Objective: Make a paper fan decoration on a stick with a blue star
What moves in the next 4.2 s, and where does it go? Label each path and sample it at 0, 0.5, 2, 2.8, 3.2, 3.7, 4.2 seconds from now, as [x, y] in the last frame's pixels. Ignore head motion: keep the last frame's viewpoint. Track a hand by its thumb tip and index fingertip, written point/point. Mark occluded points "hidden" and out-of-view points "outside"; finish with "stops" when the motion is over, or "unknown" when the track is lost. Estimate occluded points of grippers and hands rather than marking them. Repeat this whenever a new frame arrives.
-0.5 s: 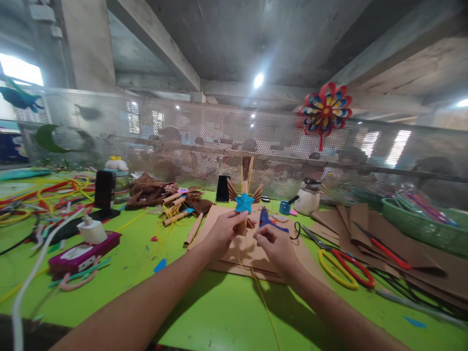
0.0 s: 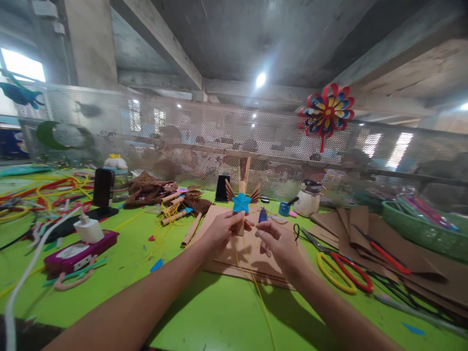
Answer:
brown paper fan wand with blue star: [241, 202] [248, 205] [247, 204] [250, 208] [253, 210] [247, 205] [244, 202]
left hand: [246, 213]/[250, 218] [249, 216]/[256, 221] [248, 216]/[249, 217] [251, 222]/[252, 220] [254, 225]/[254, 223] [248, 217]/[250, 219] [247, 215]/[248, 218]
right hand: [259, 232]/[259, 230] [268, 221]/[266, 221] [246, 245]/[246, 248] [249, 238]/[248, 241] [255, 237]/[251, 241] [254, 234]/[254, 239] [247, 247]/[248, 255]

